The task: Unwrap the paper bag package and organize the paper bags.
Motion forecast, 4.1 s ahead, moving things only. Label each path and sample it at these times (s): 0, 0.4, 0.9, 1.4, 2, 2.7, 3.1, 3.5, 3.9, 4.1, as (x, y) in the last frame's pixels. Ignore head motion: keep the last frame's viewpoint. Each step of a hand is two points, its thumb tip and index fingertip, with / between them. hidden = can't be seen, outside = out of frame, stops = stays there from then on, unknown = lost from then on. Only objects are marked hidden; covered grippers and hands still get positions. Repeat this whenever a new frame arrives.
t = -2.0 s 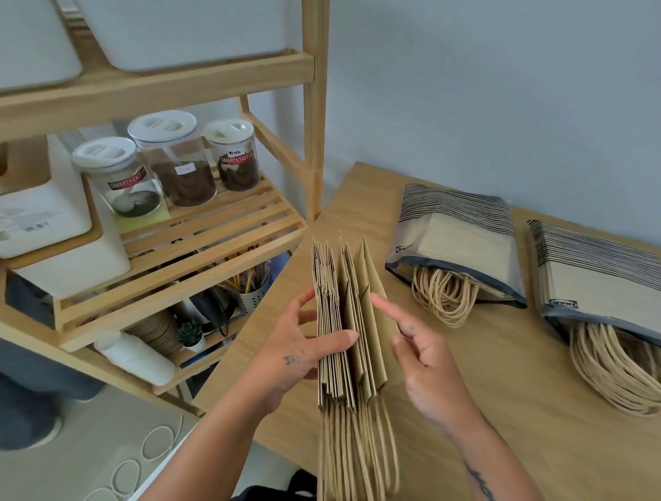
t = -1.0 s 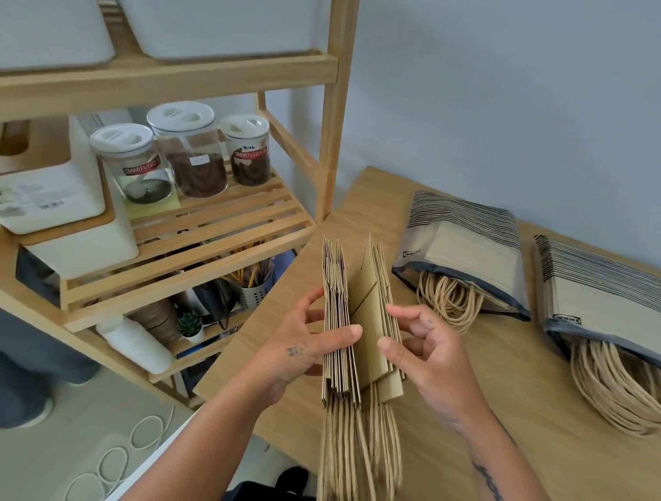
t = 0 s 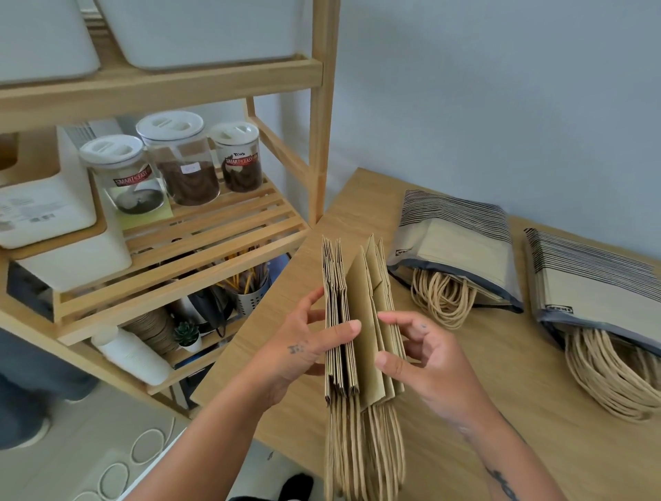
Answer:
left hand: (359, 317)/(327, 276) (356, 315)/(327, 277) (360, 319)/(331, 278) (351, 318)/(329, 285) (348, 319)/(338, 282) (349, 316)/(336, 283) (343, 316)/(333, 286) (345, 317)/(341, 286) (352, 313)/(345, 287) (337, 306)/(339, 292)
right hand: (369, 359)/(373, 315) (362, 362)/(376, 318) (373, 355)/(375, 310) (386, 348)/(362, 320) (360, 362)/(363, 321) (359, 360)/(361, 321) (374, 354)/(351, 332) (375, 352)/(346, 349) (368, 364)/(379, 351) (370, 355)/(375, 342)

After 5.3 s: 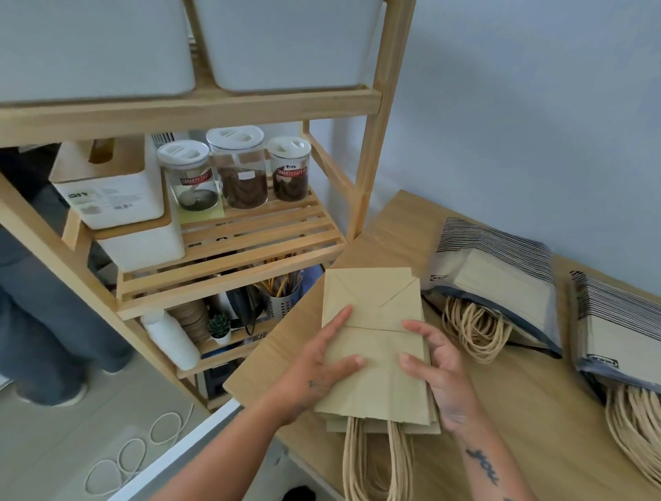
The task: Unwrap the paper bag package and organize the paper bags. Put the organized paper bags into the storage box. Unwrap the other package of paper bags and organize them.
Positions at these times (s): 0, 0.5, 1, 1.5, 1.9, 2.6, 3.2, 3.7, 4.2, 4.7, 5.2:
stack of small brown paper bags: (375, 346) (260, 273) outside outside outside outside (81, 9) (75, 0) outside hidden hidden
left hand: (366, 355)/(350, 299) (262, 297)/(216, 214) outside outside outside (68, 22)/outside (71, 29)/(74, 5) (57, 16)/outside outside outside (619, 118)/(609, 104)
right hand: (400, 371)/(399, 329) (284, 324)/(287, 233) outside outside outside (132, 29)/outside (135, 39)/(108, 7) (129, 25)/outside outside outside outside

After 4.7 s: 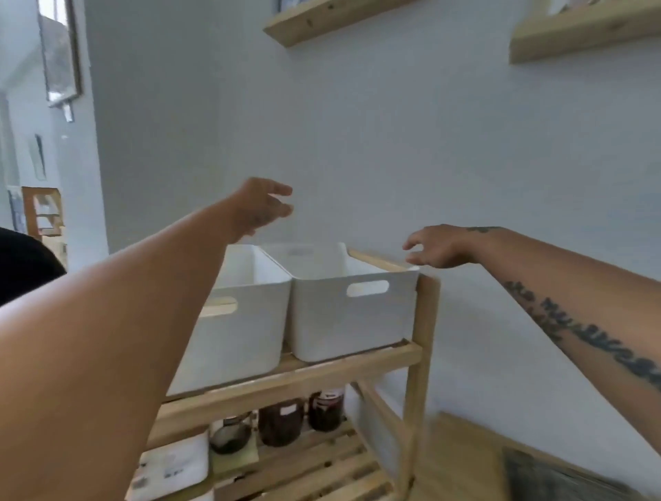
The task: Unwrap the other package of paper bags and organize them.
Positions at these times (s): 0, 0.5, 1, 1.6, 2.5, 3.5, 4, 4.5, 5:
left hand: (292, 210)/(293, 195) (659, 394)/(637, 373) outside outside outside outside outside outside outside
right hand: (404, 254)/(403, 244) outside outside outside outside outside outside outside outside

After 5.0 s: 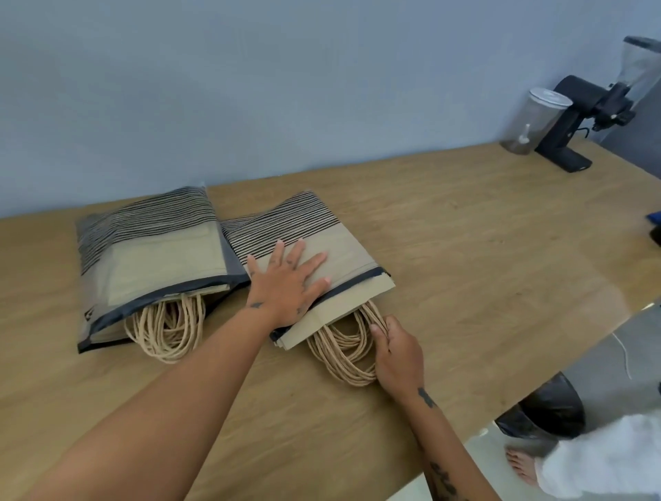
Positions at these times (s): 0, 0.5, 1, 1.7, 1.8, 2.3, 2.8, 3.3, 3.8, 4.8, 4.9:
stack of large brown paper bags: (315, 281) (311, 287) (318, 294) (313, 290) (310, 283) (300, 265) (321, 313) (316, 329) (314, 355) (244, 356) (246, 352)
striped plastic zip bag: (302, 258) (293, 255) (293, 251) (295, 247) (292, 242) (288, 226) (289, 221) (292, 235) stops
left hand: (326, 276)/(324, 247) (328, 272)/(324, 244) (326, 270)/(325, 242) (326, 271)/(324, 241) (322, 265)/(320, 236) (312, 246)/(312, 221) (314, 244)/(309, 219) (307, 280)/(305, 260) (297, 370)/(291, 313) (259, 391)/(233, 309) (258, 383)/(233, 310)
right hand: (372, 321)/(378, 342) (378, 336)/(381, 355) (381, 351)/(381, 356) (358, 297)/(374, 294) (355, 290)/(374, 281) (352, 280)/(354, 268) (389, 347)/(390, 337) (373, 344)/(376, 336) (373, 354)/(364, 331) (301, 384)/(248, 321) (286, 381)/(247, 328)

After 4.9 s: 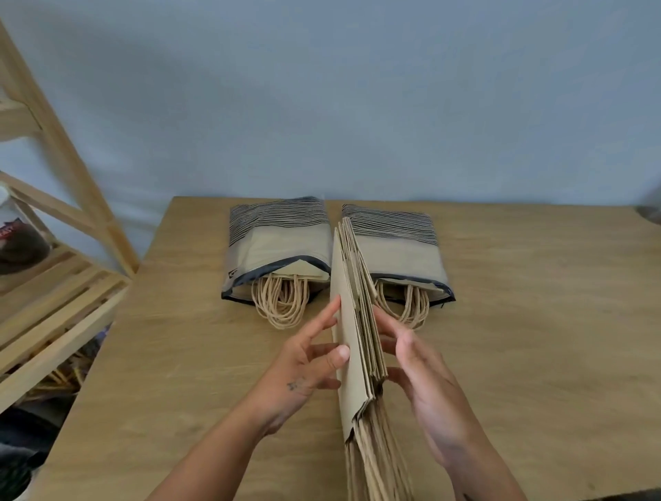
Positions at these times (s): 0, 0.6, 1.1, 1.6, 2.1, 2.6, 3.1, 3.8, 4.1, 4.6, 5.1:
stack of large brown paper bags: (358, 325) (364, 329) (379, 332) (393, 330) (392, 326) (401, 325) (405, 323) (403, 328) (401, 328) (390, 326) (396, 325)
left hand: (360, 354)/(346, 296) (372, 284)/(355, 267) (383, 301)/(359, 266) (397, 305)/(371, 265) (391, 305)/(369, 266) (399, 304)/(373, 262) (399, 304)/(375, 262) (402, 309)/(385, 267) (400, 310)/(383, 270) (391, 313)/(372, 275) (375, 313)/(367, 277)
right hand: (408, 341)/(366, 306) (382, 368)/(370, 313) (416, 370)/(400, 322) (431, 358)/(406, 338) (422, 358)/(422, 347) (436, 344)/(419, 335) (418, 367)/(425, 343) (415, 364)/(423, 343) (418, 356)/(424, 348) (407, 347)/(403, 359) (413, 362)/(423, 365)

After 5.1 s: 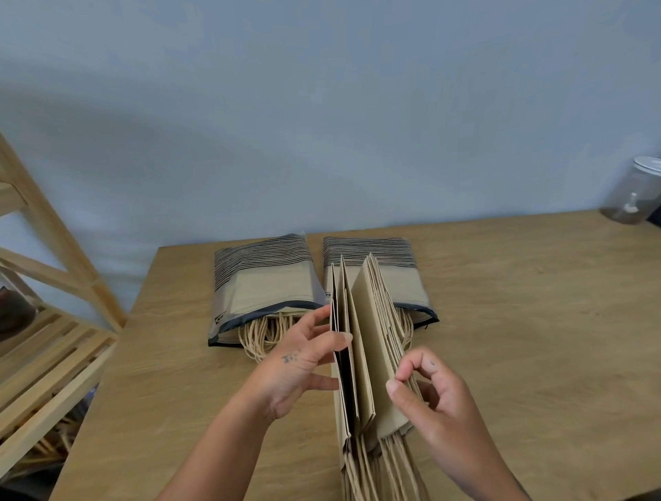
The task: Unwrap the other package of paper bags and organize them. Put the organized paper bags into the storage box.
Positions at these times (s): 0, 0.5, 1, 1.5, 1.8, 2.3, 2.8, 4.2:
stack of large brown paper bags: (372, 353) (368, 353) (365, 354) (364, 365) (367, 372) (369, 379) (369, 377) (76, 386)
left hand: (351, 343)/(345, 308) (355, 343)/(346, 309) (351, 340)/(347, 307) (347, 342)/(352, 317) (357, 399)/(354, 341) (354, 406)/(338, 352) (344, 426)/(315, 342) (44, 442)/outside
right hand: (387, 389)/(397, 390) (372, 401)/(384, 387) (380, 392)/(381, 387) (389, 389)/(383, 375) (376, 367)/(371, 338) (398, 390)/(390, 331) (413, 398)/(425, 328) (136, 390)/(133, 308)

